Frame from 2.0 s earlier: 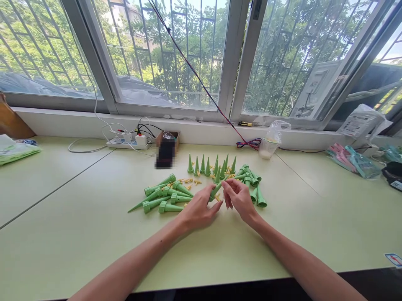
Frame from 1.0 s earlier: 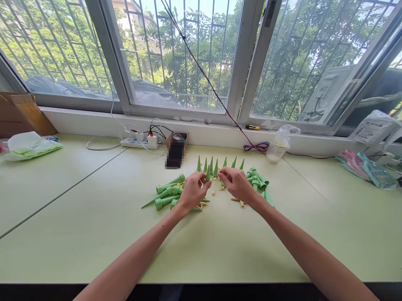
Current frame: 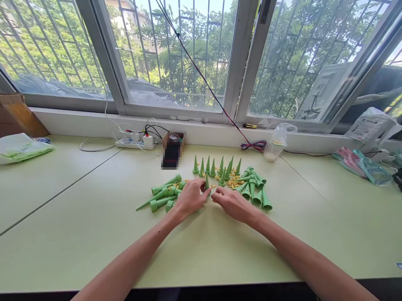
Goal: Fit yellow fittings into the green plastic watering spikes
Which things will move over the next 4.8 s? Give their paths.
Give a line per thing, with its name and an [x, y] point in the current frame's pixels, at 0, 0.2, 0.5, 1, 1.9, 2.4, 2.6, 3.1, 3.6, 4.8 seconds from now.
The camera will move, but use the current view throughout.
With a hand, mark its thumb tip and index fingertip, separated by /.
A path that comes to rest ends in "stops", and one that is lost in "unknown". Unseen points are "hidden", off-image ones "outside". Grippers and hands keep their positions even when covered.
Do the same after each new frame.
left hand: [210, 188]/[206, 194] [212, 191]/[208, 196] [213, 193]/[208, 198] [213, 195]/[208, 196] [213, 190]/[211, 194] [215, 188]/[209, 195] [216, 187]/[208, 195] stops
right hand: [218, 199]/[217, 202] [219, 207]/[219, 210] [217, 209]/[218, 211] [228, 184]/[225, 188] [228, 184]/[225, 188] [226, 185]/[224, 189] [225, 185]/[223, 189] [224, 186]/[222, 189] [222, 189]/[220, 190] [220, 193]/[219, 191]

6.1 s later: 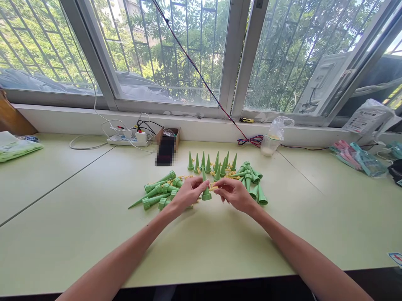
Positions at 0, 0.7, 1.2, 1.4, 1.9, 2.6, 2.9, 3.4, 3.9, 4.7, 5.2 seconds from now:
left hand: [210, 181]/[200, 190] [211, 182]/[201, 192] [212, 184]/[201, 193] [213, 184]/[201, 193] [210, 184]/[199, 192] [211, 185]/[200, 193] [213, 187]/[200, 194] [211, 185]/[200, 193] [214, 187]/[209, 193] [214, 192]/[212, 188] [214, 192]/[213, 189]
right hand: [214, 191]/[214, 191] [215, 190]/[215, 193] [216, 187]/[219, 200] [216, 186]/[221, 201] [215, 191]/[216, 192] [215, 191]/[216, 192] [214, 189]/[218, 199] [213, 192]/[215, 194] [214, 188]/[219, 199] [215, 190]/[218, 194] [215, 188]/[219, 198]

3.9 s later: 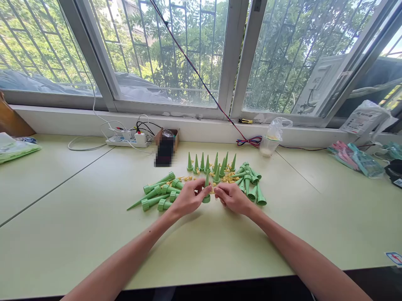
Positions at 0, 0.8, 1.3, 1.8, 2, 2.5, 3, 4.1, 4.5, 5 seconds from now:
right hand: [214, 189]/[218, 200] [214, 191]/[217, 195] [214, 189]/[218, 198] [214, 191]/[217, 197] [215, 190]/[220, 198] [213, 191]/[214, 192] [214, 192]/[217, 196] [214, 194]/[218, 198] stops

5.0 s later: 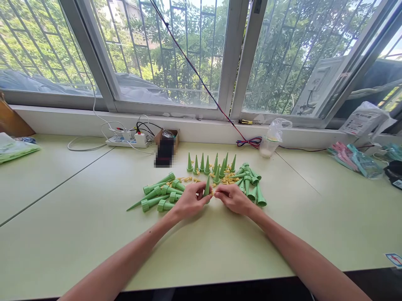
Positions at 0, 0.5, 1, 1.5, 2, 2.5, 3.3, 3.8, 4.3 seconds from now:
green plastic watering spike: [207, 188] [207, 188] [211, 190] [215, 192] [212, 178] [204, 176] [206, 175] stops
left hand: [212, 195]/[212, 195] [211, 194]/[212, 194] [214, 199]/[211, 200] [215, 194]/[213, 191] [228, 219]/[219, 228] [229, 221]/[219, 228] [228, 220]/[219, 228] [226, 220]/[222, 228] [223, 225]/[226, 232]
right hand: [216, 194]/[220, 200] [215, 190]/[220, 200] [215, 189]/[215, 187] [218, 187]/[219, 191] [209, 167]/[209, 171] [206, 168]/[206, 172] [209, 167]/[206, 160] [203, 182]/[196, 184] [203, 187]/[199, 189]

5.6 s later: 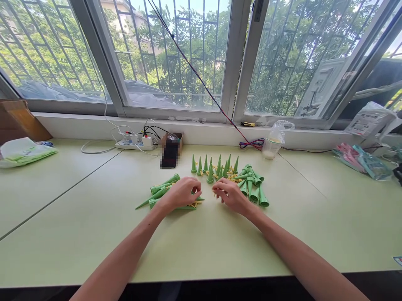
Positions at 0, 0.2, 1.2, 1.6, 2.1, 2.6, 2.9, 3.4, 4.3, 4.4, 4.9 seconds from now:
green plastic watering spike: [197, 199] hidden hidden hidden hidden hidden [199, 192] [198, 182] [210, 189] stops
small yellow fitting: [214, 191] [215, 191] [213, 193] [213, 195] [214, 195] [213, 195] [213, 195] [213, 194] [218, 183] stops
left hand: [201, 192]/[198, 196] [202, 195]/[199, 200] [204, 195]/[202, 201] [203, 194]/[202, 201] [201, 195]/[199, 202] [200, 194]/[199, 201] [196, 187]/[201, 192] [197, 173]/[195, 174] [213, 186]/[212, 187] [214, 188]/[211, 191] [212, 195]/[214, 194]
right hand: [215, 190]/[212, 194] [216, 189]/[214, 193] [216, 190]/[211, 193] [215, 191]/[211, 194] [215, 191]/[211, 194] [215, 190]/[211, 194] [215, 190]/[211, 194] [215, 188]/[213, 194] [221, 180]/[219, 188] stops

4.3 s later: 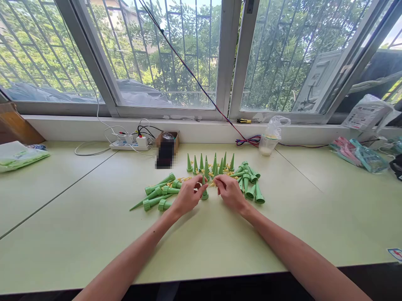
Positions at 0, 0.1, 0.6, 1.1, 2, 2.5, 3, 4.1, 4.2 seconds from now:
left hand: [209, 185]/[207, 186] [209, 187]/[207, 190] [208, 194]/[210, 193] [205, 181]/[201, 188] stops
right hand: [216, 179]/[214, 187] [216, 179]/[215, 187] [216, 179]/[215, 186] [216, 179]/[214, 181] [213, 184]/[209, 184] [213, 184]/[209, 185] [213, 184]/[210, 186] [210, 186]/[209, 185] [209, 186]/[209, 185]

